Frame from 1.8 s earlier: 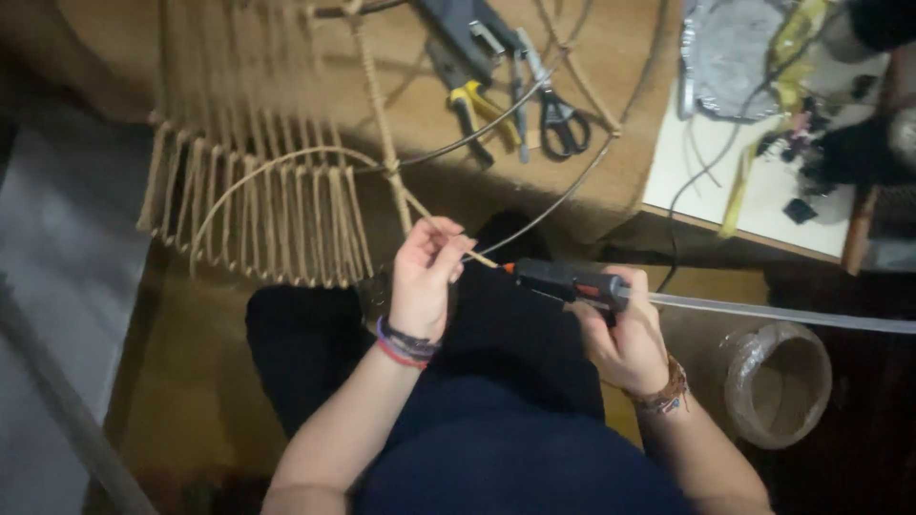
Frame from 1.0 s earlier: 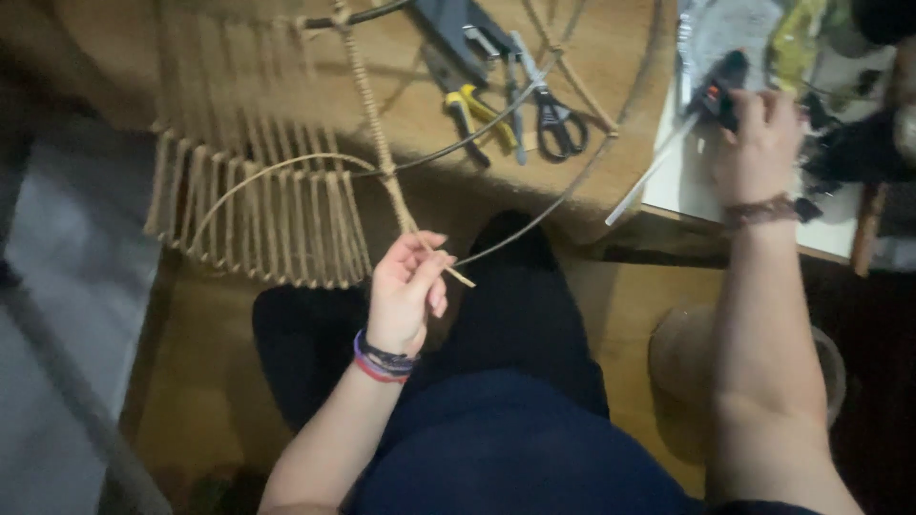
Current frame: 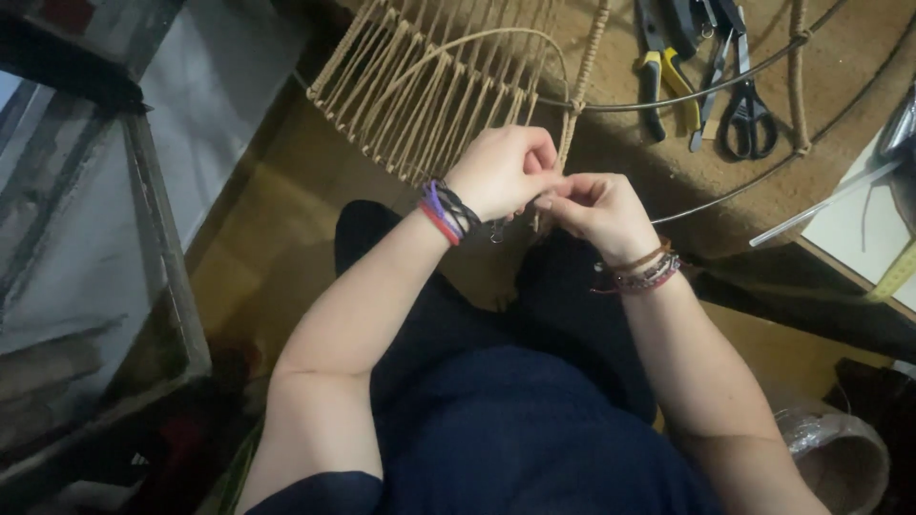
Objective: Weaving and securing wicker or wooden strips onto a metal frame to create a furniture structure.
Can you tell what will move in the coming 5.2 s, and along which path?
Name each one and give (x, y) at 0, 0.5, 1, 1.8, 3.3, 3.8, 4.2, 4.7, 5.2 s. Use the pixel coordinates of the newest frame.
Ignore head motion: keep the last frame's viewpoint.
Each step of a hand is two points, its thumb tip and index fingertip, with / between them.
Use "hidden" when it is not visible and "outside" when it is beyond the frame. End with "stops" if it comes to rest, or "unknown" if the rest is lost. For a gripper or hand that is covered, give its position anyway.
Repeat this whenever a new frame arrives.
long tan paper cord: (532, 31) (537, 30) (523, 26) (526, 22) (536, 62) (537, 77) (544, 80) (541, 124) (539, 127)
left hand: (553, 182)/(546, 174) (483, 229)/(484, 225) (533, 165)/(532, 171) (511, 169)/(509, 176) (491, 165)/(491, 175) (481, 215)/(479, 208) (496, 217)/(483, 196) (497, 214)/(489, 199) (495, 214)/(493, 203)
right hand: (542, 203)/(548, 203) (538, 191)/(538, 188) (537, 195)/(537, 191) (550, 154)/(543, 159) (524, 149)/(528, 155) (532, 156)/(527, 162) (531, 160)/(529, 171) (529, 163)/(524, 172) (527, 170)/(523, 177)

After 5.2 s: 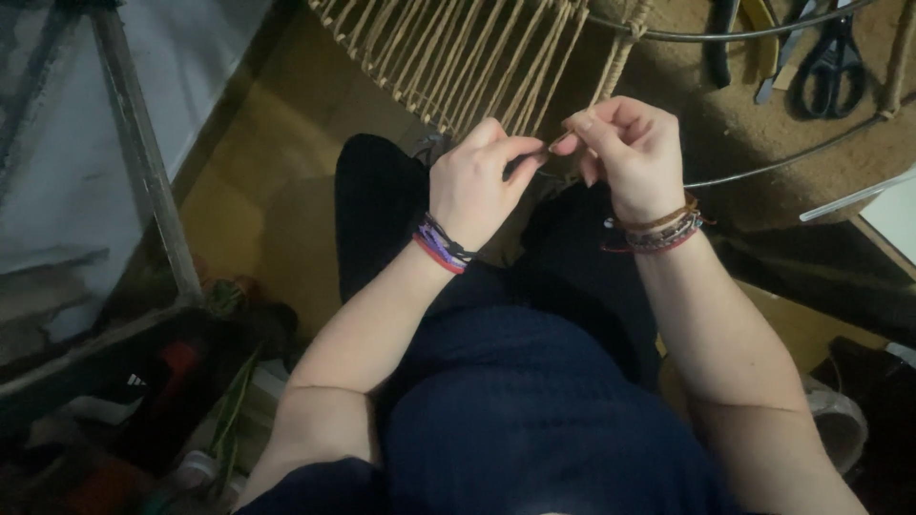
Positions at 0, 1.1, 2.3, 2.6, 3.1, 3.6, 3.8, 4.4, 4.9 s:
long tan paper cord: (608, 60) (605, 65) (606, 64) (609, 63) (608, 61) (618, 45) outside outside outside
black binder clip: hidden hidden hidden hidden hidden (524, 210) (615, 228) (896, 128) outside
right hand: (585, 113)/(577, 122) (577, 122)/(572, 123) (555, 150)/(555, 140) (585, 155)/(574, 142) (505, 196)/(508, 182) (519, 223)/(522, 220) (595, 246)/(610, 235) (854, 150)/(872, 153) (749, 111)/(798, 84)

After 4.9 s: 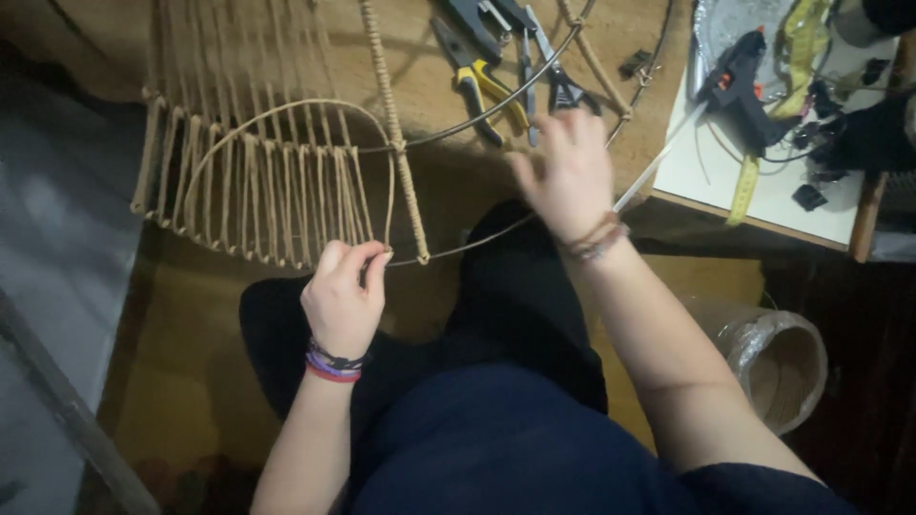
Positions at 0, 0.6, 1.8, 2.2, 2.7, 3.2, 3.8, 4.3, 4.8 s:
long tan paper cord: (346, 104) (340, 89) (390, 157) (396, 161) (397, 159) (396, 156) (413, 163) (411, 174) (431, 185)
yellow and black pliers: (474, 80) (497, 121) (450, 228) (445, 232) (450, 232) (445, 230) (452, 235) (452, 237) (480, 228)
left hand: (382, 256)/(381, 253) (380, 251)/(378, 249) (378, 253)/(377, 249) (378, 255)/(377, 251) (378, 257)/(376, 248) (347, 301)/(334, 297) (403, 234)/(375, 214) (407, 248)/(393, 229) (426, 251)/(413, 243)
right hand: (524, 146)/(539, 117) (526, 159)/(538, 123) (494, 214)/(462, 193) (477, 208)/(459, 193) (480, 200)/(470, 199) (488, 200)/(469, 192) (511, 222)/(496, 206) (507, 228)/(501, 208) (546, 222)/(541, 204)

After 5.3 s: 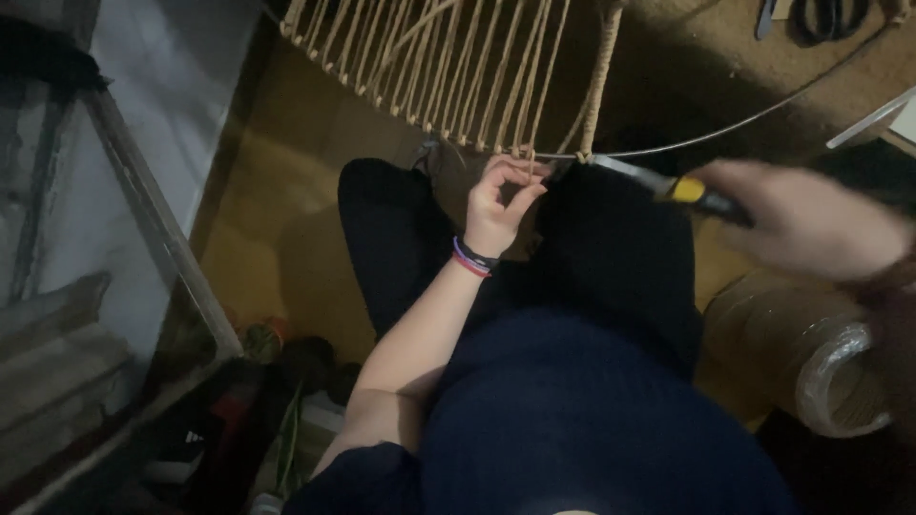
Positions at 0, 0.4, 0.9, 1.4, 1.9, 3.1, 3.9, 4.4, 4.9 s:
long tan paper cord: (588, 97) (586, 118) (588, 69) (583, 62) (587, 52) (596, 49) (571, 30) outside outside
yellow and black pliers: (687, 190) (614, 192) (640, 223) (603, 198) (586, 188) (583, 191) stops
left hand: (542, 191)/(530, 189) (540, 181)/(533, 188) (526, 188)/(532, 189) (527, 193)/(533, 190) (523, 192)/(530, 193) (508, 191)/(514, 175) (523, 193)/(512, 194) (515, 215)/(499, 173) (519, 194)/(531, 205)
right hand: (735, 227)/(703, 188) (640, 225)/(635, 192) (656, 252)/(638, 222) (623, 227)/(603, 190) (617, 200)/(603, 165) (599, 205)/(584, 190) (594, 203)/(580, 186) (594, 208)/(580, 183) (592, 210)/(579, 182)

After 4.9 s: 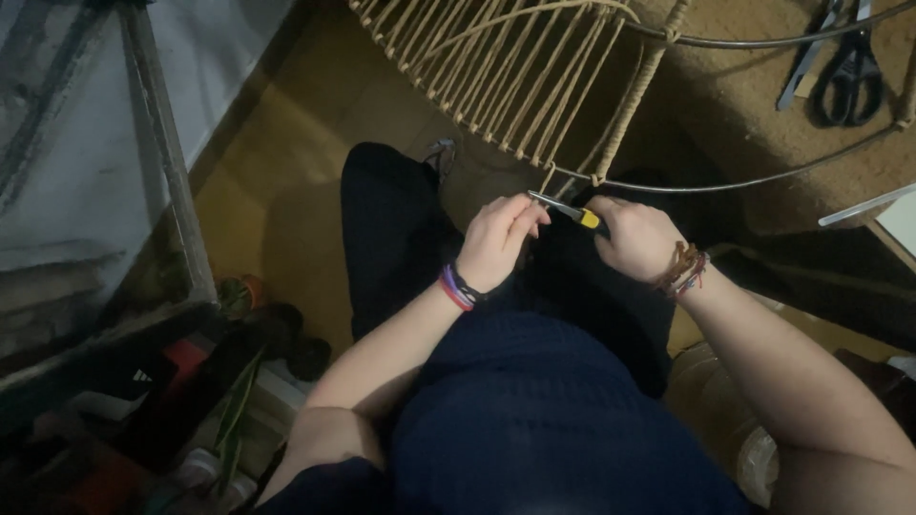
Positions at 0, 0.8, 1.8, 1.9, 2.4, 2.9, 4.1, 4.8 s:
long tan paper cord: (633, 20) (628, 19) (626, 14) (629, 14) (612, 5) (606, 8) (618, 20) (621, 18)
yellow and black pliers: (588, 217) (576, 211) (578, 218) (576, 220) (632, 238) (769, 51) (772, 64) (772, 64)
dark grey staple gun: hidden hidden hidden hidden hidden outside outside (866, 34)
left hand: (537, 210)/(546, 223) (535, 208)/(549, 213) (542, 216)/(548, 222) (544, 216)/(546, 227) stops
right hand: (600, 239)/(592, 209) (596, 226)/(589, 206) (597, 236)/(586, 210) (597, 238)/(586, 211) (632, 261)/(632, 242) (724, 109)/(790, 58) outside (830, 111)/(879, 37)

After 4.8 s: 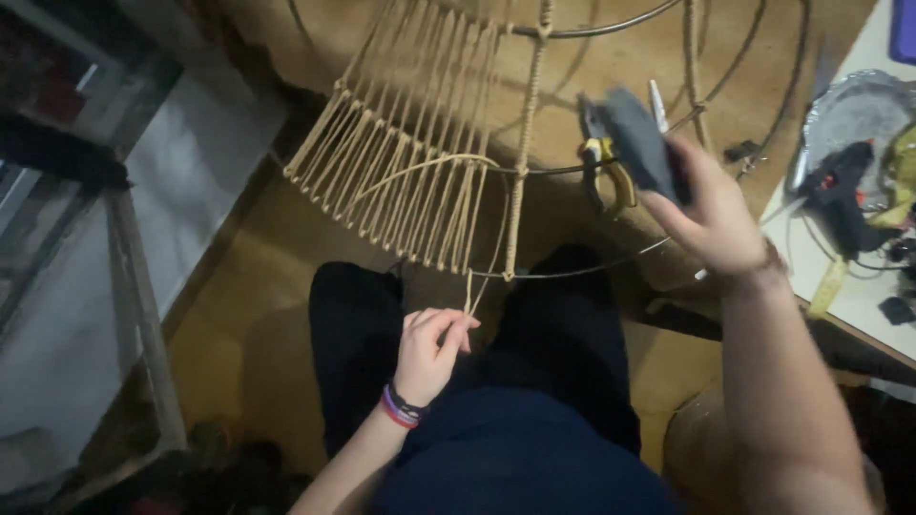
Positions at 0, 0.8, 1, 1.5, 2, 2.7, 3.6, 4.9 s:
long tan paper cord: (479, 159) (494, 164) (504, 192) (499, 217) (497, 227) (509, 206) (489, 160) (486, 155)
dark grey staple gun: (644, 147) (525, 325) (513, 335) (507, 340) (512, 341) (543, 341) (564, 358) (579, 362)
left hand: (465, 321)/(477, 326) (462, 329)/(466, 346) (461, 333)/(464, 349) (459, 343)/(467, 348) (460, 342)/(467, 350) (461, 332)/(475, 321) (473, 317)/(481, 308) (473, 324)/(480, 308)
right hand: (648, 199)/(660, 144) (532, 349)/(528, 321) (520, 357)/(513, 327) (513, 360)/(504, 329) (526, 357)/(519, 336) (550, 368)/(552, 329) (574, 390)/(584, 335) (599, 183)/(623, 138)

